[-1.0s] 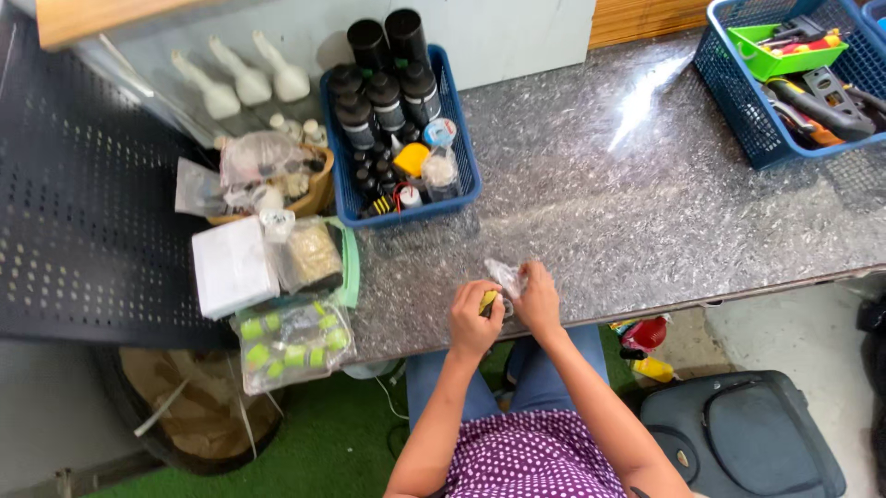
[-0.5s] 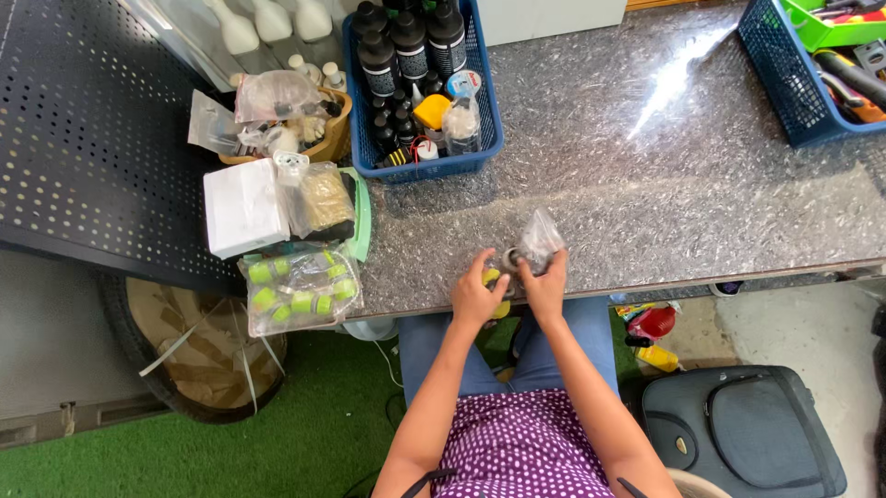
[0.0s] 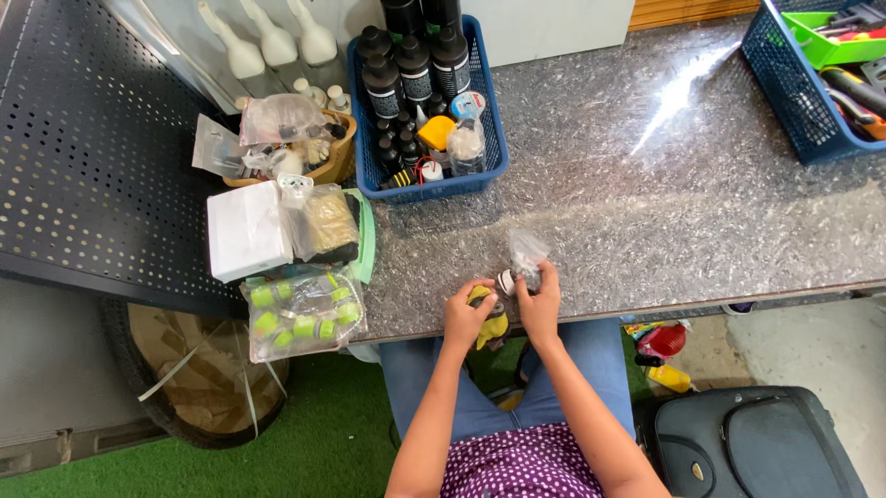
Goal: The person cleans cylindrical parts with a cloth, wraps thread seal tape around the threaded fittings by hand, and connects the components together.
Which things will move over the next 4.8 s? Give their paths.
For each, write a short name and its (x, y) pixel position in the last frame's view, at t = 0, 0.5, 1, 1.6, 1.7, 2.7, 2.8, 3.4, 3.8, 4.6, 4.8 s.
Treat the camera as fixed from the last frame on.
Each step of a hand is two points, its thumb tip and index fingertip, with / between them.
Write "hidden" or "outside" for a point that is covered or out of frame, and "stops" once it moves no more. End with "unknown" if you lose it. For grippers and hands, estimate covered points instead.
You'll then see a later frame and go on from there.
clear plastic bag of small parts: (526, 259) (510, 255) stops
yellow and grey cloth: (489, 315) (485, 309) (466, 307) (453, 309) (439, 311) (437, 322) (469, 310) (446, 314) (456, 311) (496, 326) (470, 314)
white and black cylindrical fitting: (507, 282) (489, 280) (458, 277) (469, 322) (471, 330) (504, 297) (493, 329) (512, 309) (499, 324) (511, 341) (496, 327)
left hand: (495, 295)/(490, 283) (489, 290)/(482, 274) (451, 283)/(447, 270) (458, 293)/(459, 289) (439, 292)/(442, 288) (421, 310)/(417, 302) (463, 308)/(456, 300) (432, 300)/(427, 296) (460, 293)/(454, 289) (505, 318)/(497, 312) (484, 305)/(476, 299)
right hand: (519, 276)/(537, 260) (500, 283)/(525, 253) (513, 278)/(533, 259) (475, 310)/(467, 312) (474, 319)/(466, 316) (518, 296)/(504, 278) (499, 308)/(484, 301) (512, 298)/(519, 289) (499, 322)/(507, 290) (533, 300)/(506, 302) (534, 304)/(500, 311)

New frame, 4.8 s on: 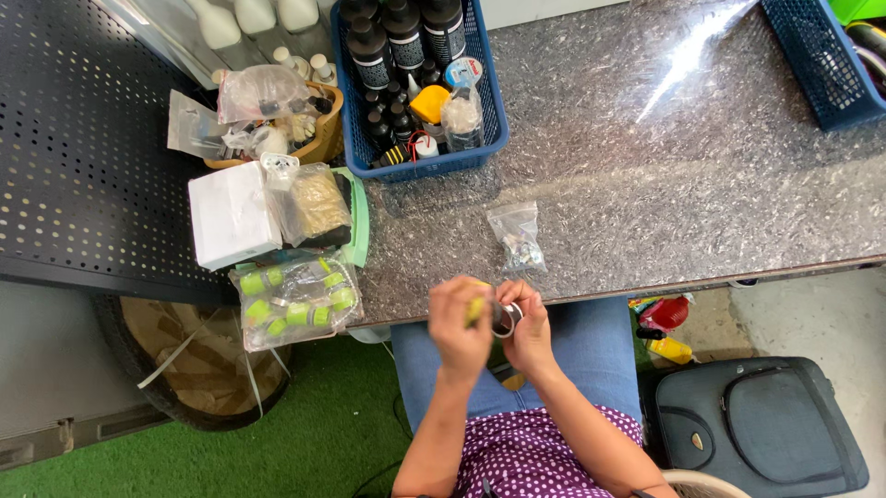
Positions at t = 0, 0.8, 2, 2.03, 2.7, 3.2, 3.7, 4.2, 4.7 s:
yellow and grey cloth: (479, 308) (496, 311) (457, 311) (462, 310) (451, 317) (474, 304) (457, 305) (452, 299) (469, 295)
white and black cylindrical fitting: (505, 318) (517, 312) (494, 287) (486, 291) (497, 296) (499, 318) (489, 307) (491, 308) (494, 287)
left hand: (494, 298)/(486, 293) (511, 316)/(510, 289) (464, 299)/(458, 281) (468, 301)/(463, 281) (438, 295)/(433, 284) (482, 299)/(477, 288) (464, 291)/(457, 282) (457, 284)/(451, 274) (473, 289)/(480, 267)
right hand: (546, 295)/(510, 301) (538, 295)/(512, 287) (503, 301)/(502, 271) (496, 308)/(492, 278) (510, 313)/(494, 278) (493, 316)/(490, 284) (491, 322)/(483, 290) (499, 323)/(486, 292) (501, 297)/(498, 264)

